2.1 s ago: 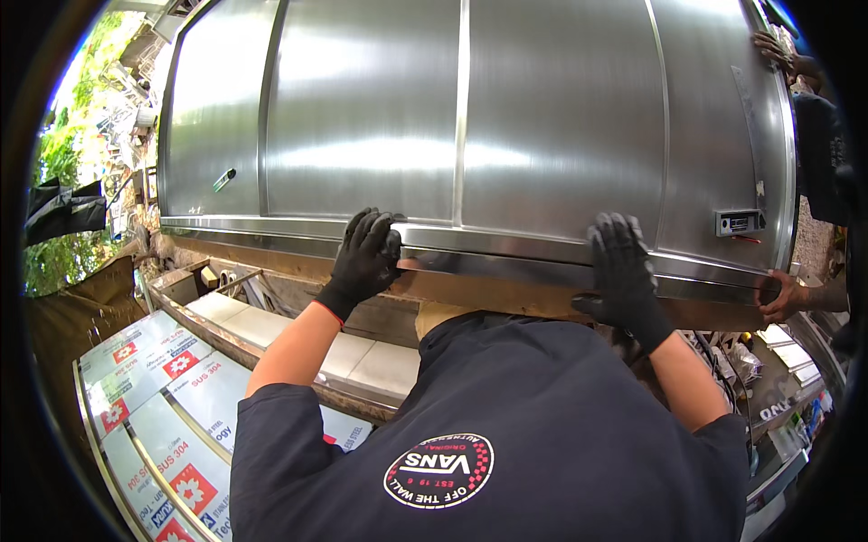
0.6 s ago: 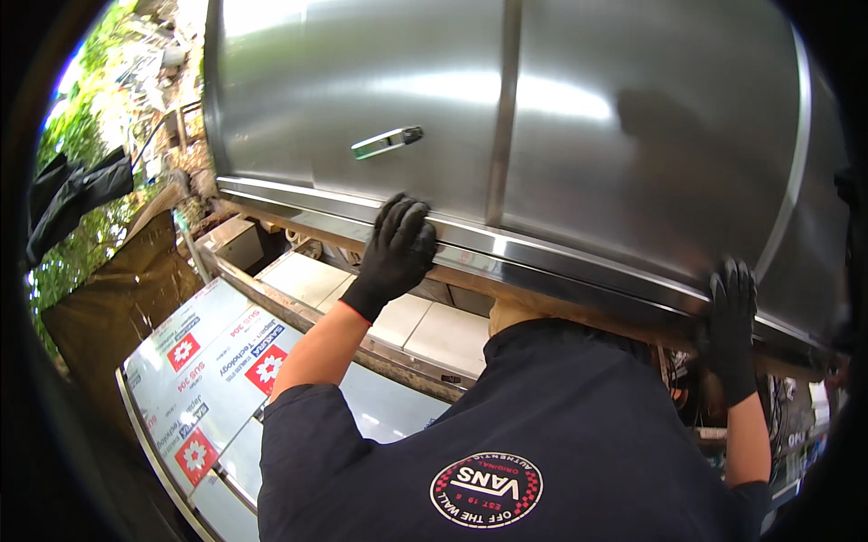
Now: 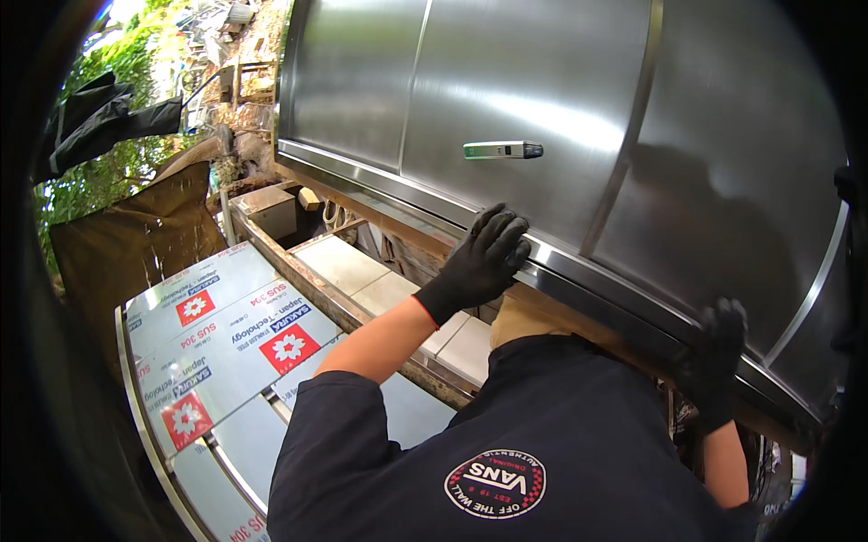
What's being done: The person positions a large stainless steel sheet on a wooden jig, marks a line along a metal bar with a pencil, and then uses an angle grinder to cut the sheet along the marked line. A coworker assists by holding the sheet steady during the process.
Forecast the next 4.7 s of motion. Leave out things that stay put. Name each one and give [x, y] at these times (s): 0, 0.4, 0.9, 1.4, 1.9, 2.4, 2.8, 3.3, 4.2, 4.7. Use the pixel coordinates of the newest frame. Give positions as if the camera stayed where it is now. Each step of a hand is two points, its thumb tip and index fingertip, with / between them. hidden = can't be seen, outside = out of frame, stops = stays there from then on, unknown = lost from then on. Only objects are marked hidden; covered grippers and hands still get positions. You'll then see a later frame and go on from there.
long stainless steel bar: [637, 301] [641, 293] [614, 262] [599, 257] [428, 204] [338, 168] [338, 144] [362, 141] [379, 185] [369, 179]
left hand: [517, 259]/[523, 244] [474, 259]/[486, 236] [361, 191]/[366, 184] [394, 210]/[390, 182] [393, 192]/[390, 174] [336, 164]/[329, 157] [334, 149]/[322, 159] [329, 156]/[317, 163] [308, 154]/[302, 154] [292, 170]/[290, 151]
right hand: [683, 345]/[708, 306] [537, 294]/[559, 256] [531, 305]/[559, 277] [553, 301]/[580, 266] [405, 195]/[417, 166] [373, 181]/[376, 163] [365, 186]/[383, 186] [382, 215]/[405, 211] [383, 173]/[392, 178] [377, 164]/[388, 172]

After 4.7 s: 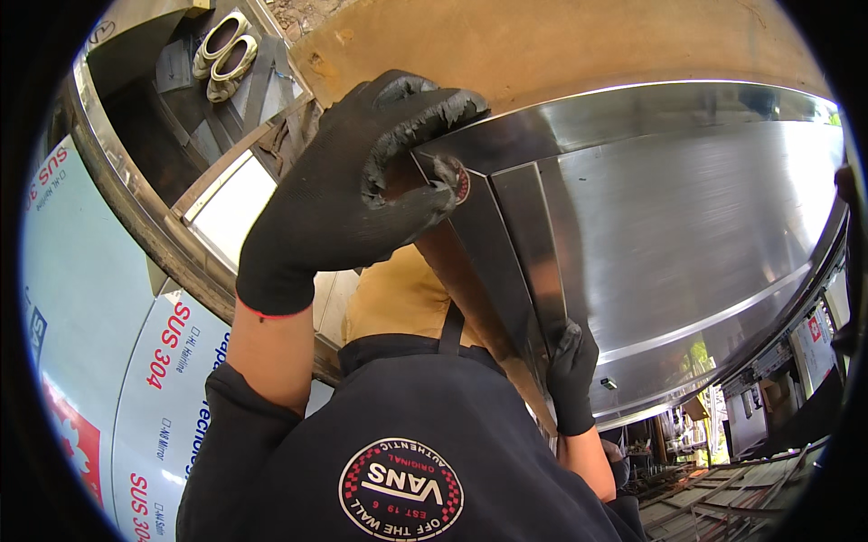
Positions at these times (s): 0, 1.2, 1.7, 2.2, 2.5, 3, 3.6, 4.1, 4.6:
long stainless steel bar: [567, 366] [599, 475] [587, 530] [549, 530] [561, 528] [583, 496] [564, 506] [585, 517] [583, 508]
left hand: [451, 202]/[470, 98] [455, 168]/[515, 167] [442, 147]/[529, 156] [443, 123]/[542, 111] [446, 142]/[522, 163] [441, 192]/[499, 218] [465, 179]/[514, 213] [478, 119]/[532, 208] [493, 100]/[521, 174]
right hand: [568, 326]/[559, 326] [541, 291]/[542, 280] [467, 243]/[557, 247] [480, 239]/[569, 245] [481, 229]/[559, 248] [499, 235]/[538, 263] [493, 193]/[540, 225] [479, 108]/[475, 174] [519, 153]/[494, 206]

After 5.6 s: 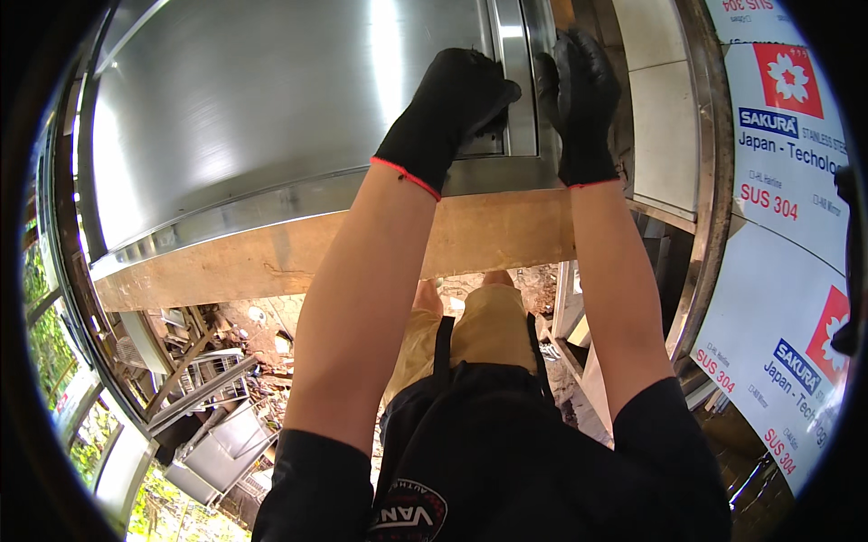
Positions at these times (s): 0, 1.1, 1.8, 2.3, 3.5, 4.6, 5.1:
long stainless steel bar: [505, 11] outside hidden hidden hidden hidden hidden
left hand: [512, 90]/[500, 109] [490, 137]/[473, 124] [383, 289]/[367, 271] [377, 308]/[375, 297] [245, 290]/[245, 298] [287, 292]/[281, 285] [342, 310]/[331, 301]
right hand: [556, 49]/[565, 29] [527, 74]/[538, 42] [531, 302]/[536, 294] [503, 316]/[507, 315] [377, 302]/[403, 306] [397, 318]/[409, 318] [442, 334]/[450, 334]

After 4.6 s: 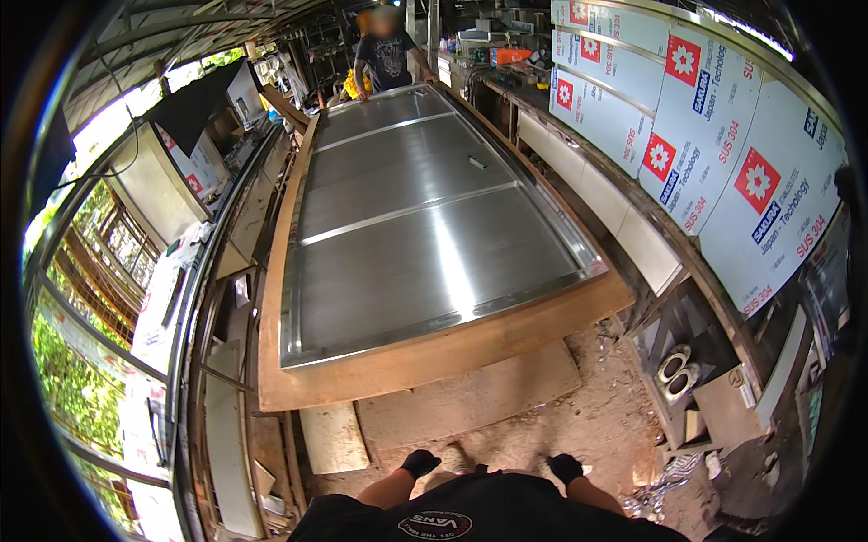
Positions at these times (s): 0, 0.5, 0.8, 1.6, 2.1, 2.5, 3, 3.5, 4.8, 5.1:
left hand: [442, 461]/[431, 462] [496, 465]/[482, 467] [510, 465]/[497, 466] [511, 463]/[498, 464] [509, 467]/[498, 468] [511, 466]/[497, 468] [505, 468]/[493, 469] [508, 469]/[496, 470] [506, 462]/[496, 464] [476, 455]/[469, 456]
right hand: [545, 460]/[552, 464] [582, 473]/[588, 476] [600, 468]/[605, 472] [587, 462]/[589, 466] [584, 464]/[587, 466] [582, 462]/[585, 466] [580, 472]/[581, 467] [582, 466]/[584, 469] [586, 464]/[592, 469] [558, 463]/[561, 461]

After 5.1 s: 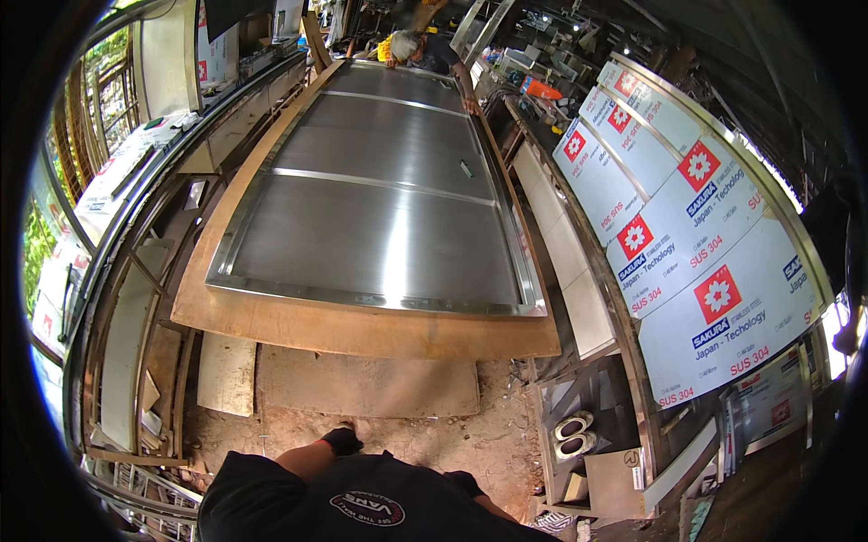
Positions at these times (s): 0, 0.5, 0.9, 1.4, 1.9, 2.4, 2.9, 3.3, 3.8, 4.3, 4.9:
left hand: [362, 444]/[354, 442] [328, 438]/[319, 440] [336, 445]/[327, 446] [333, 436]/[325, 439] [335, 435]/[328, 438] [334, 437]/[326, 440] [335, 437]/[327, 441] [331, 436]/[323, 440] [340, 441]/[331, 443] [474, 406]/[470, 407] [526, 299]/[498, 287]
right hand: [439, 479]/[442, 478] [420, 467]/[426, 470] [436, 467]/[444, 473] [428, 464]/[438, 466] [432, 465]/[437, 465] [426, 464]/[436, 467] [426, 467]/[437, 470] [424, 467]/[434, 471] [445, 472]/[455, 474] [513, 475]/[513, 482] [542, 440]/[541, 440]

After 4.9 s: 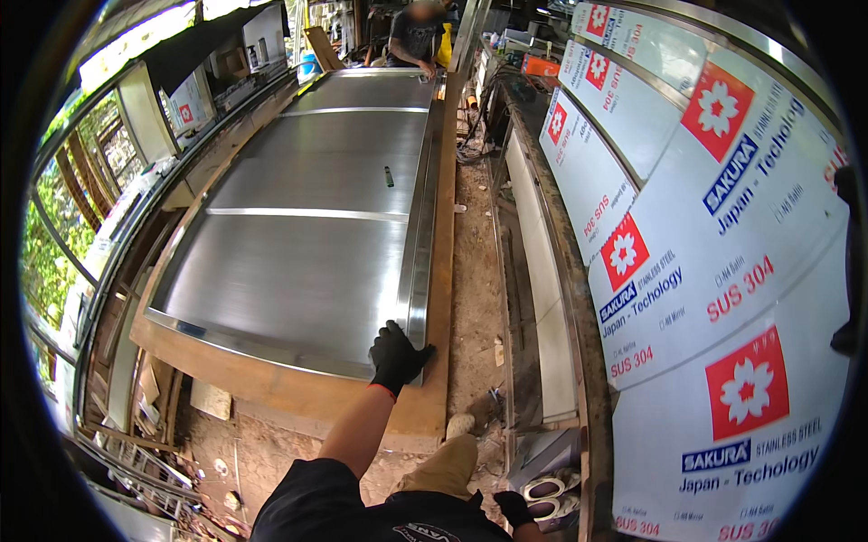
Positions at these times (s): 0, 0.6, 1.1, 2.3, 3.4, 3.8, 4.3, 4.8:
long stainless steel bar: [422, 160] [408, 161] [415, 165] [438, 190] [470, 175] [453, 137] [457, 138] [474, 180]
left hand: [430, 349]/[392, 331] [419, 339]/[381, 327] [429, 314]/[393, 311] [428, 278]/[399, 270] [421, 270]/[410, 262] stops
right hand: [494, 501]/[496, 500] [508, 372]/[508, 374] [441, 239]/[437, 228] [440, 177]/[413, 165] [438, 166]/[422, 159] [443, 162]/[425, 157] [448, 160]/[425, 156] [439, 165]/[423, 160]

